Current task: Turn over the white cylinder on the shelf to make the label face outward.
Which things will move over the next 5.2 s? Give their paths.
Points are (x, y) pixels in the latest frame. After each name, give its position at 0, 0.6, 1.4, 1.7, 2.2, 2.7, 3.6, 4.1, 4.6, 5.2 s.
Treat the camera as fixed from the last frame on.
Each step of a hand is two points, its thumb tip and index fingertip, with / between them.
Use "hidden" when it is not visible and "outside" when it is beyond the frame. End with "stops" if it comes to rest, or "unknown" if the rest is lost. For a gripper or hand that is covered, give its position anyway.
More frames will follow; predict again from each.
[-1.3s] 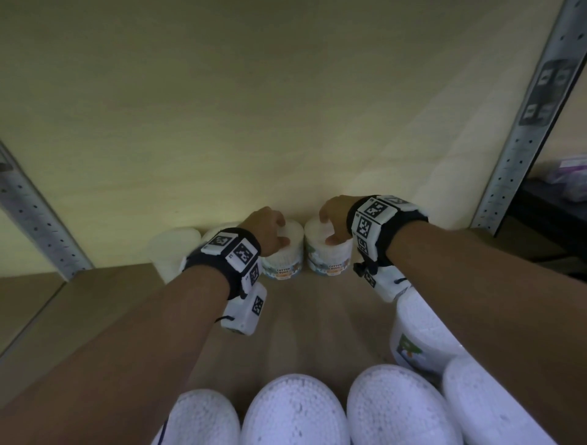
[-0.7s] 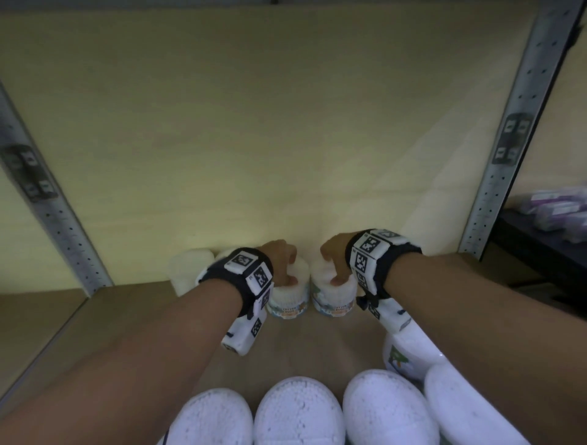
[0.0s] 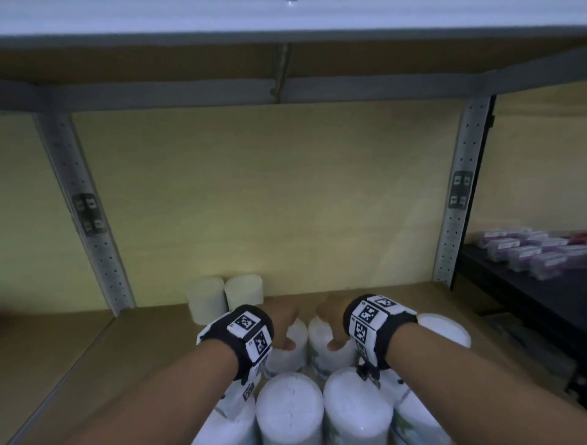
white cylindrical tub with colorful label: (287, 350) (292, 355) (291, 362) stops
white cylindrical tub with colorful label: (330, 349) (334, 354) (329, 367) stops
left hand: (294, 343)/(289, 320) (296, 355)/(291, 330) (217, 291)/(213, 277) (211, 287)/(204, 276) (213, 291)/(205, 279) (213, 294)/(207, 282) (212, 295)/(209, 283) (213, 293)/(209, 281) (221, 290)/(209, 280) (204, 297)/(210, 282)
right hand: (323, 358)/(313, 315) (335, 351)/(333, 318) (259, 283)/(262, 274) (234, 283)/(246, 274) (238, 292)/(246, 278) (228, 289)/(245, 280) (236, 292)/(246, 281) (243, 291)/(234, 274) stops

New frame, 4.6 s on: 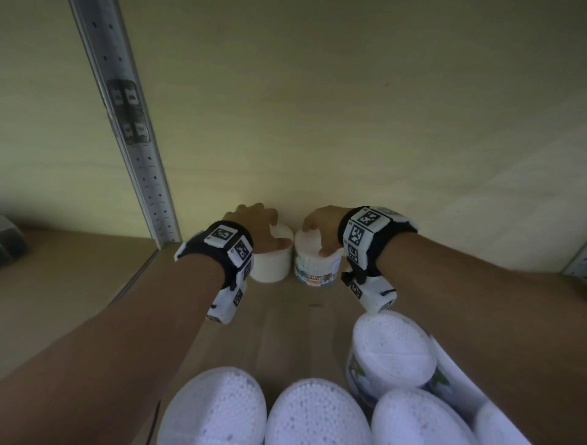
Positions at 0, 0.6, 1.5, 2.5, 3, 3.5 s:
white cylindrical tub with colorful label: (271, 255) (270, 255) (271, 255) (271, 258) (270, 261) (247, 309)
white cylindrical tub with colorful label: (317, 258) (318, 257) (318, 257) (317, 258) (316, 261) (306, 305)
left hand: (290, 241)/(273, 224) (268, 246)/(274, 227) (283, 243)/(272, 228) (284, 248)/(273, 232) (286, 247)/(271, 233) (271, 291)/(253, 266)
right hand: (320, 242)/(310, 222) (318, 243)/(307, 217) (319, 244)/(308, 218) (321, 257)/(308, 223) (319, 261)/(307, 227) (307, 292)/(293, 259)

